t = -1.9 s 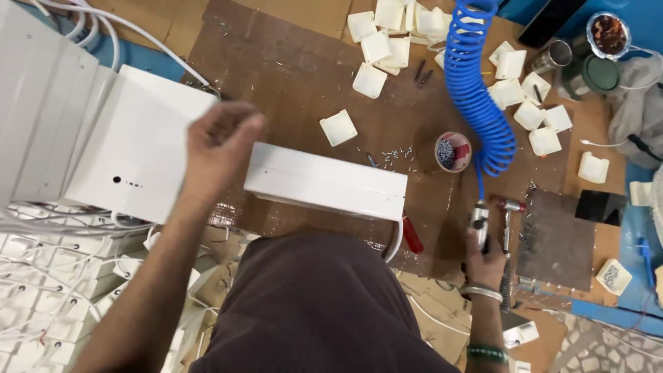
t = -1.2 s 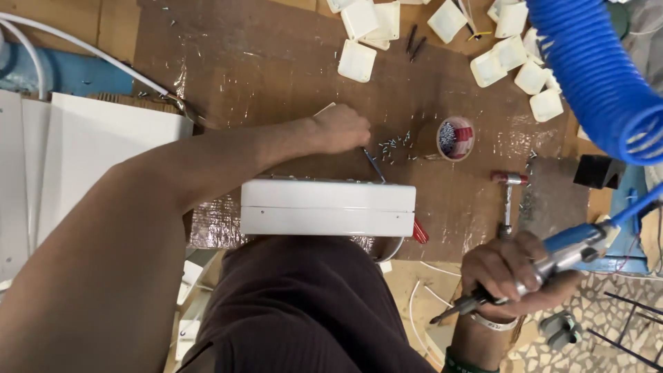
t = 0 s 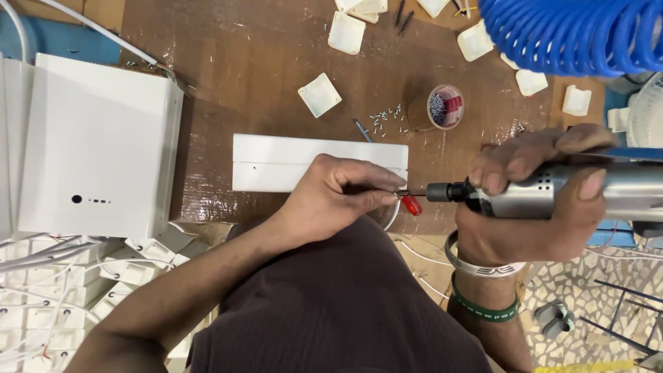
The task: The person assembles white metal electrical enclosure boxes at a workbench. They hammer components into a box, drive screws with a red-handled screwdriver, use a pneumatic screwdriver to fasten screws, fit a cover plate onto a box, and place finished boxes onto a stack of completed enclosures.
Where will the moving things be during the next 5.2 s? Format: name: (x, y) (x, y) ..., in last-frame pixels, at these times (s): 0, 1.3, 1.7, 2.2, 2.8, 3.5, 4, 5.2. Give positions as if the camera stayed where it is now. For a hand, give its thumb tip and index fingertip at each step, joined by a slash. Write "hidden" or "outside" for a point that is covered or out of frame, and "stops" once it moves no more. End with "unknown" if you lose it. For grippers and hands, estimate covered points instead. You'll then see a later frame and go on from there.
silver pneumatic screwdriver with blue coiled hose: (565, 192) (531, 177) (510, 174) (486, 179) (484, 186) (480, 166) (474, 162) (454, 146)
small silver screw: (402, 194) (397, 177) (390, 174) (385, 166) hidden hidden hidden hidden
left hand: (389, 200)/(399, 185) (386, 202)/(380, 146) (387, 200)/(380, 148) (385, 198)/(389, 149) (380, 198)/(390, 162) (376, 195)/(387, 157) stops
right hand: (585, 177)/(550, 160) (504, 148)/(512, 135) (474, 153)/(491, 131) (437, 163)/(456, 142) (420, 158)/(448, 145) (415, 147)/(438, 138) (409, 144)/(432, 135) (391, 141)/(411, 129)

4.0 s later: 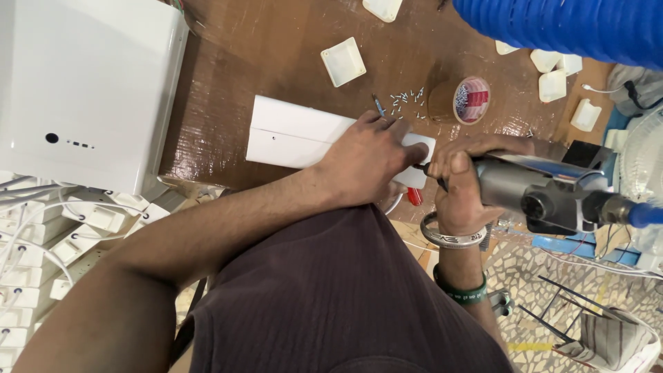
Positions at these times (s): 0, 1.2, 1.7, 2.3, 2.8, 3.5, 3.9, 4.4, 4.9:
white metal enclosure box with cable: (329, 140) (327, 140) (327, 140) (326, 142) (325, 142) (327, 141) (362, 150) (390, 149) (390, 149)
silver pneumatic screwdriver with blue coiled hose: (521, 188) (508, 169) (512, 173) (510, 163) (509, 165) (507, 169) (575, 194) (613, 244) (599, 232)
left hand: (391, 190)/(417, 156) (394, 190)/(416, 151) (396, 191)/(417, 151) (393, 187)/(417, 151) (398, 190)/(412, 150) (399, 192)/(409, 153) (413, 184)/(424, 150) (471, 103)/(470, 102) (475, 122)/(471, 121)
right hand: (455, 152)/(483, 149) (443, 147)/(463, 137) (446, 149)/(463, 142) (443, 141)/(457, 142) (444, 146)/(462, 140) (442, 146)/(464, 143) (519, 163)/(535, 153) (590, 215)/(596, 212) (581, 206)/(580, 203)

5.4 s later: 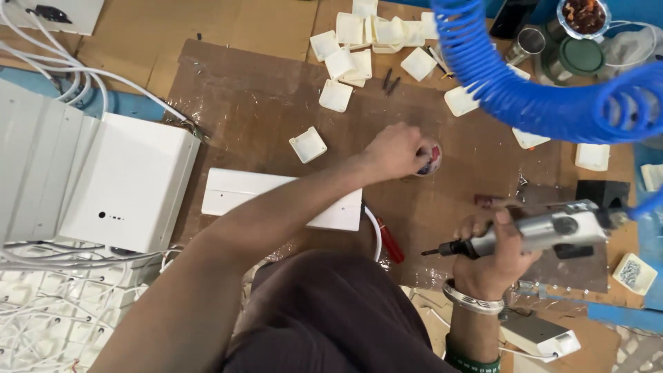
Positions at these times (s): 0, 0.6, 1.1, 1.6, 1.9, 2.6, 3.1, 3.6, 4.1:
white metal enclosure box with cable: (282, 200) (282, 200) (282, 200) (282, 200) (282, 200) (275, 207) (275, 206) (271, 197) (268, 194)
silver pneumatic screwdriver with blue coiled hose: (528, 234) (470, 203) (404, 192) (364, 176) (341, 176) (257, 192) (253, 200) (251, 217) (252, 225)
small silver screw: hidden (348, 224) (306, 228) (278, 220) (265, 220) (214, 212) (216, 211) hidden hidden
left hand: (420, 156)/(421, 155) (338, 234)/(344, 220) (298, 239)/(301, 225) (272, 233)/(275, 221) (258, 233)/(263, 222) (239, 219)/(231, 206) (243, 220)/(236, 205) stops
right hand: (498, 215)/(509, 210) (493, 189)/(465, 163) (417, 176)/(393, 156) (375, 158)/(355, 132) (348, 155)/(339, 132) (223, 196)/(241, 168) (220, 204)/(235, 174) (215, 210)/(231, 186) (218, 218)/(236, 189)

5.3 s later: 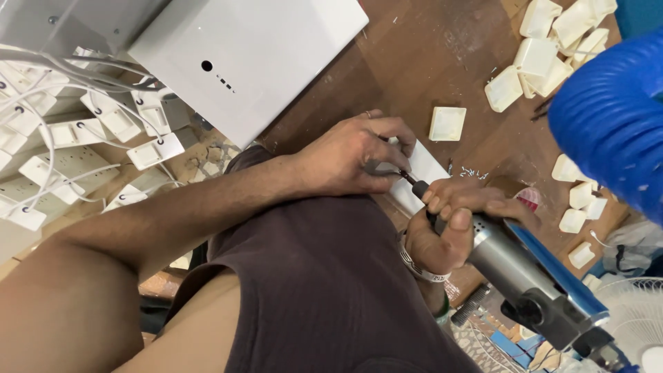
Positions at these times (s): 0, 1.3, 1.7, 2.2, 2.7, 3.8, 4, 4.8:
white metal enclosure box with cable: (427, 172) (470, 186) (485, 228) (490, 236) (484, 221) (463, 193) (451, 184) (427, 182)
silver pneumatic screwdriver with blue coiled hose: (508, 267) (472, 261) (469, 243) (445, 241) (500, 284) (476, 225) (537, 253) (497, 266)
left hand: (392, 187)/(402, 173) (398, 181)/(414, 159) (425, 190)/(434, 180) (443, 210)/(422, 189) (410, 199)/(430, 180) (399, 181)/(416, 162) (417, 166)/(432, 156) (404, 147)/(409, 135)
right hand: (470, 208)/(500, 203) (418, 203)/(440, 192) (462, 209)/(497, 201) (441, 204)/(466, 203) (456, 220)/(493, 219) (442, 194)/(442, 181) (513, 216)/(539, 213) (490, 261)/(504, 273)

